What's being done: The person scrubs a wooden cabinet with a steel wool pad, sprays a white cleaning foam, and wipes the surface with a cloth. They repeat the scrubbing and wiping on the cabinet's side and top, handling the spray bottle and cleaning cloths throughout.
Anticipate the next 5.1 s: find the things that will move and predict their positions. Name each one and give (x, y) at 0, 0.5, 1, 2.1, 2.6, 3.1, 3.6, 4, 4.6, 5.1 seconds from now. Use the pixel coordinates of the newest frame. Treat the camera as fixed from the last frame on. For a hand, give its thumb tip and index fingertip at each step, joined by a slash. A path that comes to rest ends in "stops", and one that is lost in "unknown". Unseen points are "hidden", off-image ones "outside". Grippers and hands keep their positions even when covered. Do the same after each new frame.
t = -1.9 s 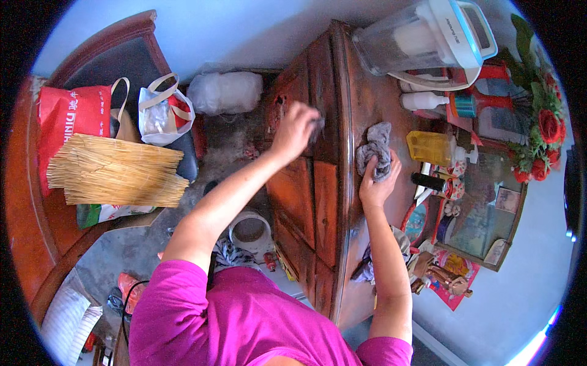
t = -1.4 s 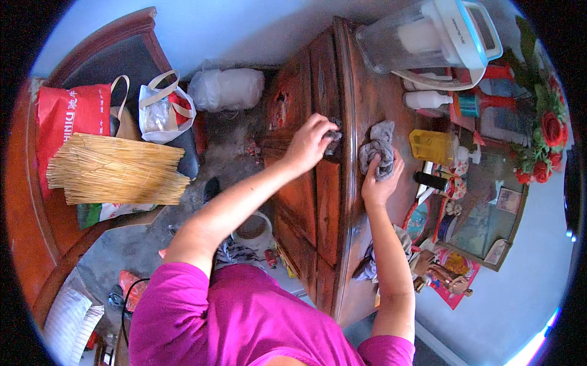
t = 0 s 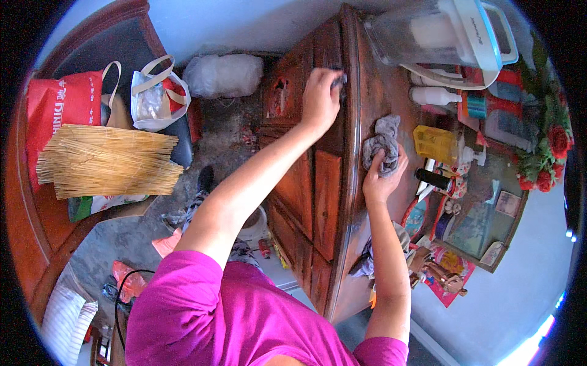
steel wool pad: (339, 81) (330, 66) (336, 104) (333, 66) (339, 63) (330, 40) (338, 42) (321, 38) (305, 43) (312, 57)
gray cleaning cloth: (382, 145) (383, 145) (385, 150) (383, 155) (383, 157) (385, 156) (384, 160) (385, 156) (384, 156) (387, 162)
left hand: (337, 86)/(339, 74) (329, 67)/(324, 58) (335, 100)/(336, 91) (334, 64)/(333, 57) (339, 59)/(342, 52) (330, 37)/(330, 27) (337, 39)/(336, 32) (322, 35)/(314, 28) (301, 44)/(301, 35) (308, 58)/(312, 48)
right hand: (380, 149)/(395, 143) (381, 149)/(396, 144) (382, 154)/(397, 149) (380, 162)/(395, 154) (380, 163)/(395, 156) (380, 161)/(395, 155) (379, 165)/(395, 160) (379, 163)/(395, 158) (380, 162)/(396, 155) (383, 167)/(398, 161)

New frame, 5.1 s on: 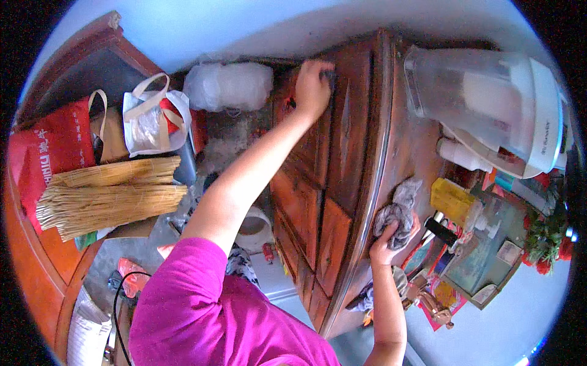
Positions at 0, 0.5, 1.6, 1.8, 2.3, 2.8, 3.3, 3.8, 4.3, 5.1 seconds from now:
steel wool pad: (328, 79) (324, 160) (326, 78) (326, 93) (323, 144) (323, 169) (320, 163) (319, 147) (315, 160) (312, 69)
left hand: (324, 80)/(329, 68) (320, 160)/(326, 151) (324, 90)/(328, 81) (323, 94)/(326, 85) (319, 144)/(324, 135) (316, 174)/(324, 168) (317, 158)/(319, 148) (315, 141)/(315, 130) (314, 160)/(315, 147) (311, 67)/(309, 61)

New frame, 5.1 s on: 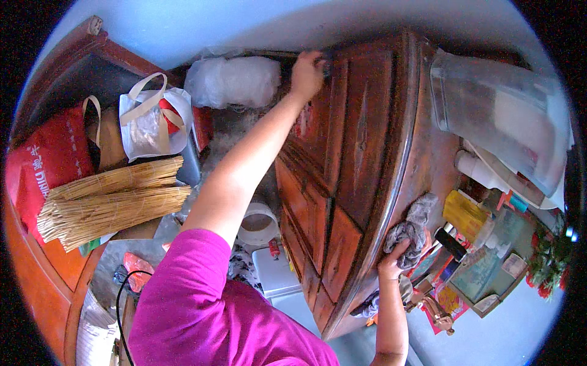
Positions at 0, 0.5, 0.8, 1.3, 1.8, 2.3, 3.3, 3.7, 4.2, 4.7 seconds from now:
steel wool pad: (324, 66) (342, 82) (322, 148) (299, 214) (311, 276) (342, 300) (385, 250) (390, 277) stops
gray cleaning cloth: (410, 231) (408, 226) (407, 215) (412, 212) (409, 224) (409, 224) (396, 231) (310, 272) (395, 235) (404, 231)
left hand: (322, 63)/(320, 56) (339, 85)/(339, 77) (318, 138)/(325, 127) (284, 214)/(299, 189) (303, 279)/(309, 267) (322, 307)/(329, 285) (395, 241)/(397, 217) (301, 269)/(320, 247) (291, 234)/(298, 220) (228, 246)/(232, 263)
right hand: (403, 239)/(422, 229) (402, 233)/(421, 224) (403, 222)/(419, 214) (412, 219)/(429, 210) (325, 299)/(352, 294) (326, 304)/(357, 293) (386, 260)/(402, 252) (308, 283)/(344, 275) (373, 243)/(405, 237) (377, 237)/(403, 226)

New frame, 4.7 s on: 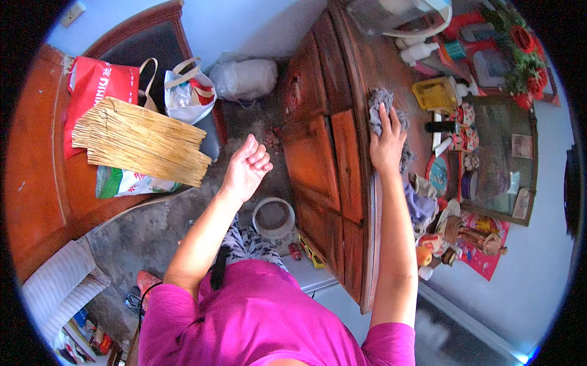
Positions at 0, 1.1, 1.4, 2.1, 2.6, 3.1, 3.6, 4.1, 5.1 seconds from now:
gray cleaning cloth: (385, 110) (379, 119) (379, 119) (379, 119) (368, 109) (359, 176) (361, 156) (381, 257) (379, 250)
left hand: (242, 134)/(246, 157) (194, 229)/(191, 220) (178, 239)/(176, 235) (173, 222)/(173, 228) (167, 237)/(169, 241) (172, 241)/(174, 243) (168, 229)/(170, 232) (144, 255)/(143, 251) (106, 305)/(110, 330)
right hand: (370, 130)/(382, 105) (371, 247)/(378, 237) (370, 242)/(378, 232) (368, 241)/(377, 233) (357, 124)/(380, 99) (357, 185)/(356, 165) (350, 164)/(354, 148) (385, 261)/(391, 252) (385, 260)/(394, 252)

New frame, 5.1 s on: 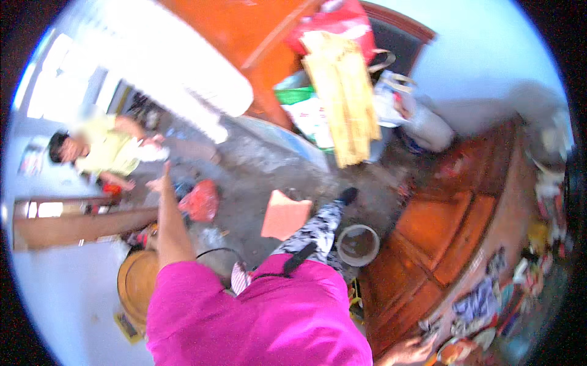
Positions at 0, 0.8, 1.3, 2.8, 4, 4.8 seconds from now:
white spray bottle: (151, 152) (196, 173) (415, 225) (467, 181) (467, 179) (477, 142)
left hand: (170, 165)/(148, 182) (191, 171)/(191, 176) (410, 220)/(413, 203) (481, 192)/(482, 185) (481, 192)/(479, 186) (500, 135)/(495, 131)
right hand: (423, 340)/(435, 338) (428, 340)/(442, 340) (382, 247)/(431, 229) (505, 214)/(507, 218) stops

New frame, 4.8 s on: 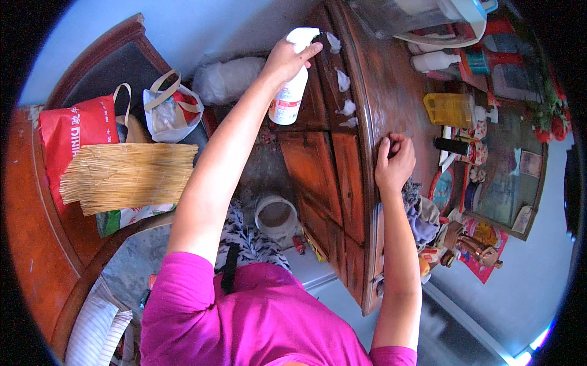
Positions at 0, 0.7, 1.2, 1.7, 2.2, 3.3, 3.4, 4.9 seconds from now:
white spray bottle: (292, 81) (283, 102) (272, 98) (268, 128) (266, 93) (260, 108) (260, 108) (261, 142)
left hand: (320, 46)/(311, 40) (314, 78)/(307, 74) (301, 72)/(298, 68) (305, 117)/(302, 108) (286, 64)/(280, 62) (278, 81)/(275, 78) (277, 80)/(273, 77) (276, 137)/(263, 135)

